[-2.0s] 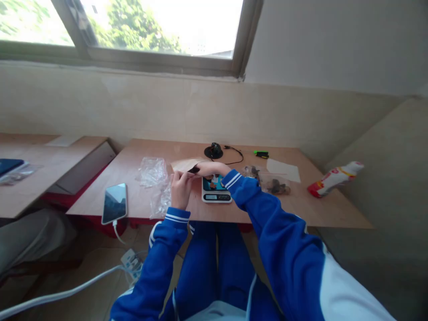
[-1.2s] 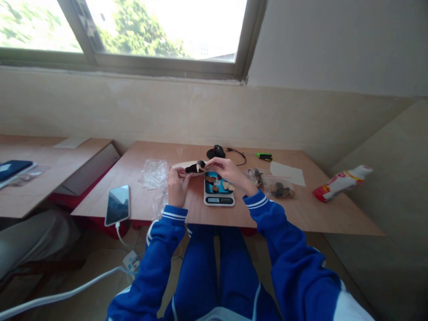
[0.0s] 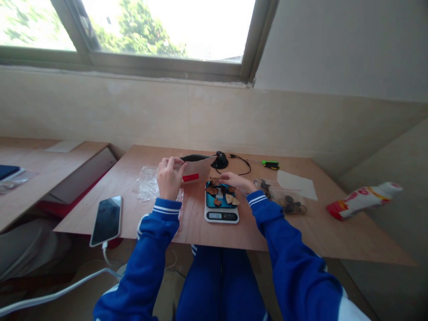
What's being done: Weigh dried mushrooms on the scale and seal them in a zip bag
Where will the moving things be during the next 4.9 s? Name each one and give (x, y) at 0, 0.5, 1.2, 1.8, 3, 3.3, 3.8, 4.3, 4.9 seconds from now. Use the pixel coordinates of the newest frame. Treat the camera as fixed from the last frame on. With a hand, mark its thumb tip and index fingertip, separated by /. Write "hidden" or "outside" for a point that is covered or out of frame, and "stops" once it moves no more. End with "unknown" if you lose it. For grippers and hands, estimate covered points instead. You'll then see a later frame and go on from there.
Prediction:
brown paper pouch with red label: (194, 171) (193, 170) (189, 159) (185, 161) stops
clear zip bag: hidden hidden hidden hidden (166, 212) (166, 208) (207, 210) (193, 226) (185, 192)
small handful of dried mushrooms: (216, 180) (229, 175) (258, 225) (224, 195) hidden hidden hidden hidden hidden
left hand: (186, 164)/(182, 164) (185, 162)/(184, 161) (185, 156)/(182, 144) (189, 230)/(195, 228) (180, 221)/(172, 215) (174, 217)/(175, 219) (203, 230)/(200, 233) (202, 239)/(197, 244) (190, 199)/(180, 189)
right hand: (217, 184)/(218, 184) (231, 175)/(230, 177) (260, 229)/(256, 225) (226, 197)/(224, 197) (256, 270)/(245, 267) (256, 270)/(245, 269) (216, 233)/(214, 218) (207, 233)/(198, 230) (227, 201)/(233, 184)

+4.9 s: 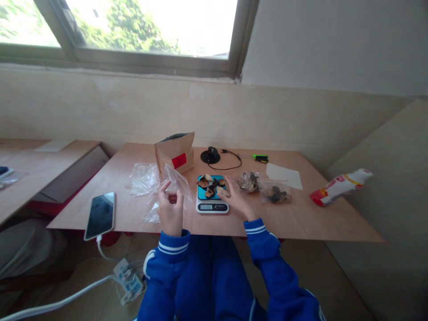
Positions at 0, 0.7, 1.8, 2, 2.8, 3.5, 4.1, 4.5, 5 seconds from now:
clear zip bag: (175, 185) (180, 190) (179, 190) (180, 190) (185, 192) (183, 193) (188, 192) (185, 193) (185, 193)
pale dried mushroom slices: (222, 192) (225, 175) (182, 196) (183, 197) (189, 200) (184, 200) hidden hidden hidden
dark dried mushroom slices: (209, 193) (209, 193) (211, 190) (211, 190) (207, 174) hidden hidden hidden hidden
dark and cream dried mushroom slice: hidden (214, 183) (214, 183) (214, 183) (214, 185) (214, 186) (200, 182) hidden hidden
left hand: (180, 190)/(171, 182) (185, 188)/(184, 187) (175, 192)/(173, 191) (175, 192)/(174, 192) (183, 192)/(182, 191) (176, 196)/(175, 194) (182, 195)/(181, 193) (177, 196)/(177, 194) (177, 196)/(176, 194)
right hand: (217, 193)/(223, 177) (219, 175)/(221, 173) (207, 191)/(212, 176) (207, 192)/(210, 181) (206, 179)/(212, 169) (215, 190)/(213, 181) (199, 185)/(197, 180) (200, 187)/(198, 179) (203, 183)/(203, 183)

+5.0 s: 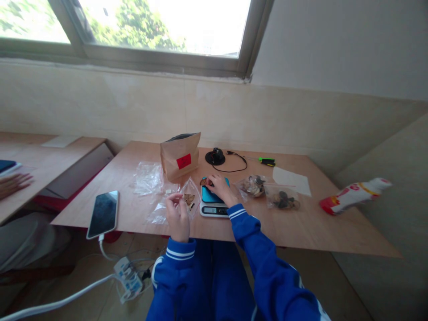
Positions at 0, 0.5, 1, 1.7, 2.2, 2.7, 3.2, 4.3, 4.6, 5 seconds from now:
clear zip bag: (189, 196) (189, 197) (191, 200) (191, 199) (192, 201) (193, 201) (207, 202) (222, 214) stops
dark dried mushroom slice: hidden hidden hidden (216, 179) (193, 203) hidden hidden hidden hidden hidden
dark and cream dried mushroom slice: hidden hidden hidden (208, 184) (209, 184) (195, 188) hidden hidden hidden hidden
left hand: (181, 199)/(181, 197) (181, 200)/(181, 197) (183, 200)/(183, 198) (183, 201)/(182, 199) (182, 200)/(181, 199) (184, 198)/(184, 198) (195, 204)/(194, 201) (205, 199)/(209, 202) (202, 198)/(203, 198) (200, 198)/(202, 199)
right hand: (207, 185)/(207, 185) (216, 183)/(214, 186) (204, 196)/(202, 193) (212, 183)/(219, 173) (207, 186)/(206, 177) (201, 186)/(196, 183) (202, 220)/(215, 193) (244, 202)/(242, 204) (247, 204)/(239, 204) (258, 203)/(241, 206)

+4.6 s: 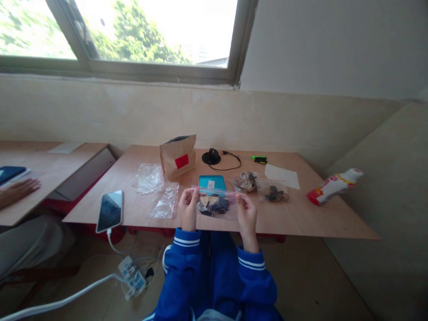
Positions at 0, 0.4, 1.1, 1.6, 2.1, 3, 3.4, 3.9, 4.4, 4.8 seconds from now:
left hand: (198, 191)/(199, 192) (196, 191)/(199, 192) (205, 191)/(207, 192) (209, 192)/(209, 193) (209, 196)/(208, 195) (210, 197)/(210, 197) (208, 195)/(209, 196) (202, 192)/(203, 194) (208, 188)/(207, 191) (211, 188)/(209, 188)
right hand: (237, 195)/(231, 196) (246, 193)/(233, 198) (244, 193)/(242, 182) (216, 194)/(216, 193) (214, 195)/(215, 195) (213, 195)/(213, 195) (214, 191)/(213, 196) (212, 193)/(211, 198) (216, 191)/(214, 186) (227, 187)/(225, 193)

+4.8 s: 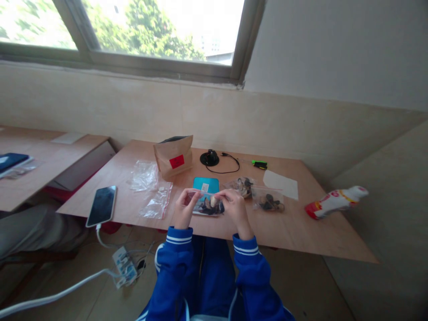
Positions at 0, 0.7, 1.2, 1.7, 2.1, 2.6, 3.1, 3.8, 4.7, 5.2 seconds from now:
clear zip bag: (209, 203) (210, 202) (206, 205) (204, 205) (203, 201) (204, 204) (203, 207) (201, 209) (198, 213) (199, 216)
left hand: (199, 193)/(199, 193) (207, 196)/(205, 195) (203, 198)/(201, 197) (202, 200)/(201, 199) (190, 194)/(191, 194) (187, 193)/(187, 195) (186, 194)/(186, 198) (186, 197)/(187, 197) (188, 203)/(188, 201) (193, 206)/(193, 204)
right hand: (217, 193)/(215, 199) (214, 197)/(214, 194) (210, 196)/(208, 198) (208, 195)/(205, 200) (211, 196)/(218, 184) (224, 196)/(221, 196) (225, 199)/(222, 200) (219, 201)/(218, 201) (217, 202)/(211, 206) (204, 205)/(203, 208)

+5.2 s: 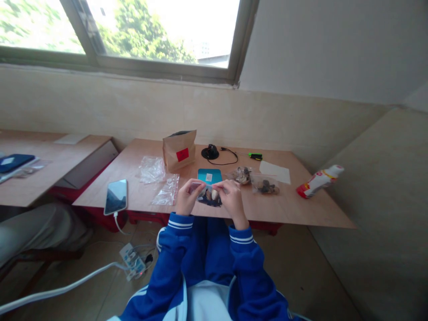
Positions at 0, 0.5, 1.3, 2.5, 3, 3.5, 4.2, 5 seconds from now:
brown paper pouch with red label: (180, 151) (180, 151) (180, 151) (180, 151) (180, 151) (180, 151) (186, 160) (181, 165)
clear zip bag: (210, 194) (208, 190) (209, 199) (205, 194) (254, 189) (266, 194) stops
left hand: (205, 186)/(204, 185) (207, 186)/(205, 186) (202, 185)/(204, 190) (179, 180)/(189, 185) (191, 183)/(195, 183) (175, 173)/(176, 170) (187, 164)/(188, 164) (188, 174)/(191, 174)
right hand: (213, 186)/(212, 189) (212, 186)/(209, 180) (210, 187)/(207, 189) (221, 194)/(216, 186) (261, 192)/(264, 191) (278, 194)/(286, 194) (214, 159)/(207, 158) unknown

